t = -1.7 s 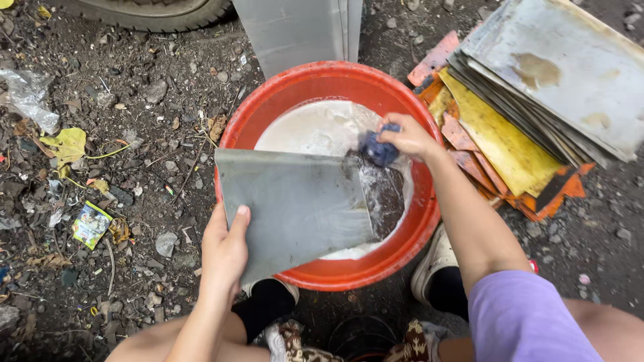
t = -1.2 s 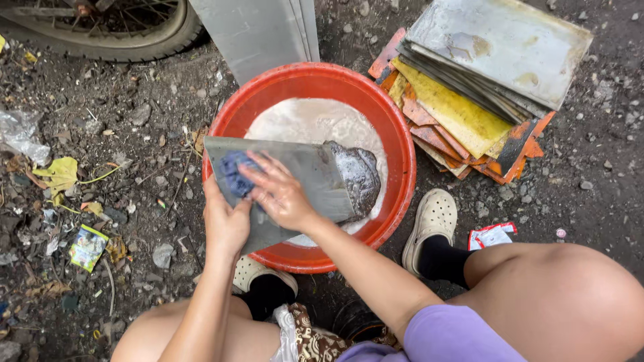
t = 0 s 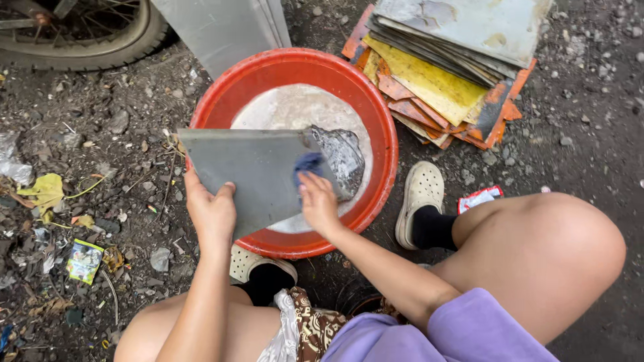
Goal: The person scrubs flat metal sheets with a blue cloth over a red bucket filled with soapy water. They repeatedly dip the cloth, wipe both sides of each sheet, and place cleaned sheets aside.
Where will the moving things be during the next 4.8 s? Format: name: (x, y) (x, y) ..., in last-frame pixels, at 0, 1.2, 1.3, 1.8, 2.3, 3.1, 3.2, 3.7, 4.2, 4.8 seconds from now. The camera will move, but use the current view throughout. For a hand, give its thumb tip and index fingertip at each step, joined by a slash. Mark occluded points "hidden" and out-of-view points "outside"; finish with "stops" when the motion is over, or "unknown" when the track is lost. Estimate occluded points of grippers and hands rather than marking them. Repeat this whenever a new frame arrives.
gray metal sheet: (262, 176) (259, 167) (256, 172) (263, 170) (263, 172) (265, 169) (261, 163) (283, 168) (290, 170) (290, 163)
blue cloth: (309, 169) (284, 157) (314, 162) (315, 132) (310, 149) (322, 145) (324, 149) (249, 132) (262, 103) (269, 104)
left hand: (228, 183)/(204, 160) (231, 178)/(211, 158) (228, 180)/(208, 161) (234, 182)/(207, 161) (233, 179)/(208, 160) (232, 176)/(211, 159) (232, 168)/(213, 150) (251, 171)/(232, 132) (266, 164)/(253, 123) (271, 153)/(257, 111)
right hand: (303, 185)/(299, 171) (281, 149)/(276, 135) (311, 150)/(311, 138) (306, 130)/(311, 123) (305, 139)/(307, 129) (326, 153)/(328, 142) (329, 170)/(330, 161) (256, 141)/(247, 120) (262, 48)/(259, 66) (232, 62)/(257, 68)

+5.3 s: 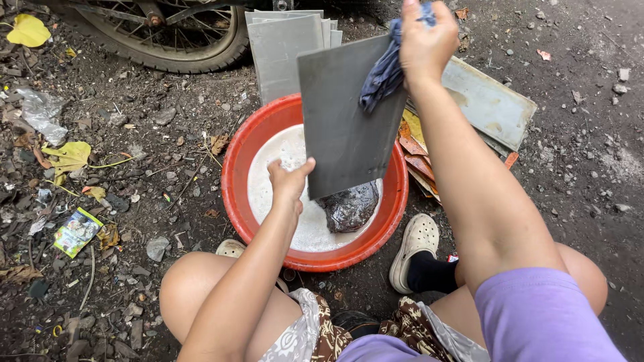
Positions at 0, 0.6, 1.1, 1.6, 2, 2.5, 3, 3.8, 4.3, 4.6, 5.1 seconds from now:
gray metal sheet: (349, 119) (323, 139) (313, 171) (314, 189) (308, 197) (309, 189) (310, 193) (315, 191) (313, 194) (317, 187) (290, 171)
blue cloth: (387, 68) (388, 162) (386, 171) (329, 168) (326, 204) (347, 166) (336, 169) (354, 194) (353, 198) (312, 196) (363, 175)
left hand: (313, 158)/(276, 155) (281, 152)/(275, 144) (283, 161)/(277, 158) (290, 187)/(272, 169) (284, 190)/(269, 173) (289, 188)/(273, 176) (289, 188)/(270, 170) (297, 187)/(279, 175) (293, 188)/(282, 168) (296, 186)/(286, 168) (251, 157)/(250, 152)
right hand: outside/(418, 21) (419, 135)/(410, 137) (399, 147)/(396, 152) (329, 170)/(332, 157) (324, 204)/(328, 193) (344, 179)/(352, 169) (335, 172)/(344, 163) (352, 193)/(361, 192) (352, 193)/(361, 189) (311, 207)/(320, 195) (366, 173)/(374, 168)

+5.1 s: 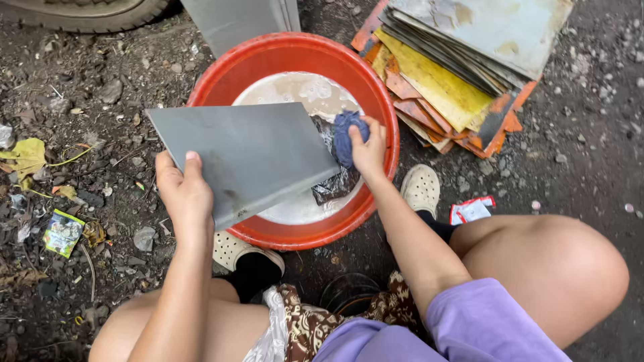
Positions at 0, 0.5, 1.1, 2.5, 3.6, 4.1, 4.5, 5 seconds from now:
gray metal sheet: (247, 159) (216, 91) (229, 151) (229, 151) (261, 166) (271, 149) (266, 148) (255, 166)
blue cloth: (348, 136) (314, 94) (313, 94) (279, 115) (265, 95) (297, 117) (345, 108) (255, 118)
left hand: (191, 154)/(189, 145) (166, 83)/(159, 76) (214, 165)/(177, 160) (204, 163)/(164, 147) (221, 109)/(208, 104) (235, 133)/(226, 132) (207, 122)/(199, 118) (225, 101)/(222, 100)
right hand: (351, 133)/(360, 125) (320, 83)/(324, 75) (313, 88)/(311, 79) (278, 114)/(272, 106) (273, 110)/(268, 65) (306, 87)/(305, 89) (368, 85)/(360, 78) (250, 124)/(263, 77)

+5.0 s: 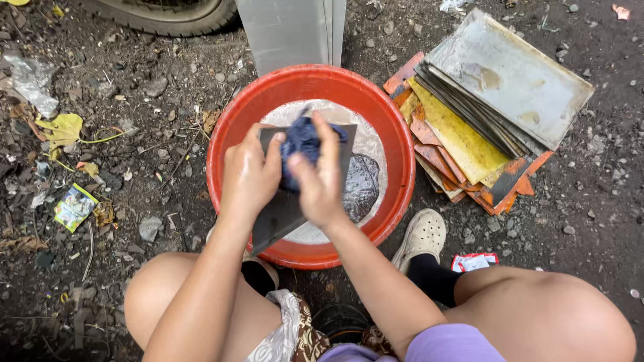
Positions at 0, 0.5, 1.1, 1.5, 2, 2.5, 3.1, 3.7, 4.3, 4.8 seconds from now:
gray metal sheet: (292, 191) (289, 174) (292, 180) (302, 172) (328, 168) (343, 182) (369, 168) (337, 156) (322, 153) (308, 165)
blue cloth: (302, 149) (289, 182) (305, 174) (356, 149) (369, 91) (362, 107) (431, 86) (372, 166) (354, 136) (323, 136)
left hand: (280, 130)/(276, 127) (257, 127)/(251, 130) (255, 143)/(253, 143) (264, 149)/(263, 146) (261, 202)/(260, 190) (333, 144)/(325, 137) (346, 164)/(352, 138) (320, 138)/(325, 137) (309, 132)/(301, 128) (279, 140)/(273, 139)
right hand: (298, 153)/(315, 114) (290, 207)/(282, 189) (311, 153)/(335, 136) (367, 117)/(368, 115) (361, 70)/(373, 69) (360, 56)/(375, 61) (482, 60)/(462, 57) (370, 164)/(382, 156) (356, 142)/(362, 129) (327, 142)/(328, 131)

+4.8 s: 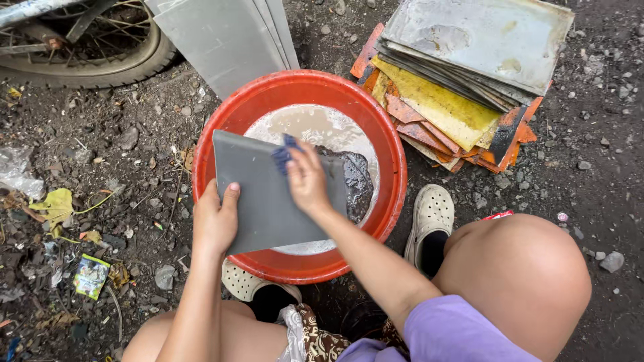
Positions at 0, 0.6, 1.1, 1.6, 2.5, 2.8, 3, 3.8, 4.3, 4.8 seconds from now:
gray metal sheet: (274, 193) (275, 198) (271, 200) (270, 185) (301, 205) (287, 227) (282, 225) (288, 225) (276, 228) (282, 218)
blue cloth: (287, 155) (263, 203) (271, 218) (367, 213) (348, 238) (371, 224) (370, 205) (282, 198) (321, 181) (309, 164)
left hand: (235, 180)/(232, 178) (225, 194)/(226, 194) (222, 198)/(222, 197) (240, 186)/(236, 175) (274, 241)/(234, 188) (264, 236)/(211, 195) (253, 233)/(221, 187) (263, 222)/(249, 200) (242, 227)/(228, 209) (251, 215)/(238, 201)
right hand: (293, 161)/(291, 149) (272, 224)/(267, 207) (272, 235)/(266, 219) (385, 195)/(372, 192) (350, 213)/(336, 216) (392, 202)/(367, 209) (392, 187)/(371, 180) (295, 194)/(293, 190) (333, 173)/(333, 164) (316, 165)/(314, 149)

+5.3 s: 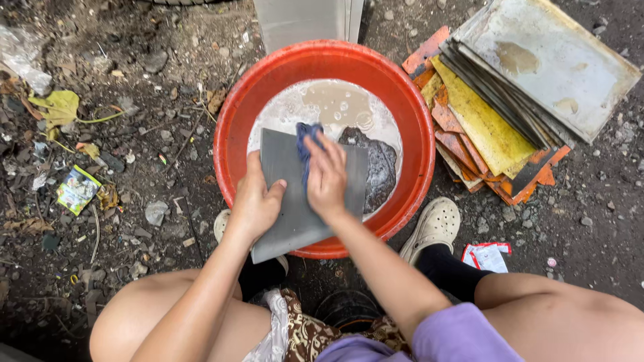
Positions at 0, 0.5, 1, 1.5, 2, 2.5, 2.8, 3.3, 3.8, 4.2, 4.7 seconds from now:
gray metal sheet: (305, 193) (303, 193) (305, 205) (330, 229) (320, 202) (330, 209) (325, 200) (324, 195) (387, 203) (376, 204) (393, 198)
blue cloth: (307, 146) (361, 185) (297, 170) (310, 160) (309, 149) (344, 128) (358, 159) (394, 140) (372, 108) (379, 106) (357, 128)
left hand: (282, 185)/(264, 154) (274, 177)/(259, 152) (281, 176)/(276, 161) (318, 204)/(318, 177) (302, 187)/(290, 160) (317, 189)/(315, 150) (302, 193)/(296, 160) (291, 195)/(284, 167) (343, 176)/(344, 138) (367, 149)/(367, 140) (372, 148)/(370, 137)
right hand: (317, 161)/(311, 142) (363, 193)/(363, 178) (311, 183)/(309, 164) (331, 158)/(322, 147) (321, 114)/(324, 129) (377, 111)/(372, 90) (372, 132)/(368, 140) (417, 114)/(411, 127) (381, 78)/(390, 89) (422, 47)/(416, 61) (370, 108)/(380, 116)

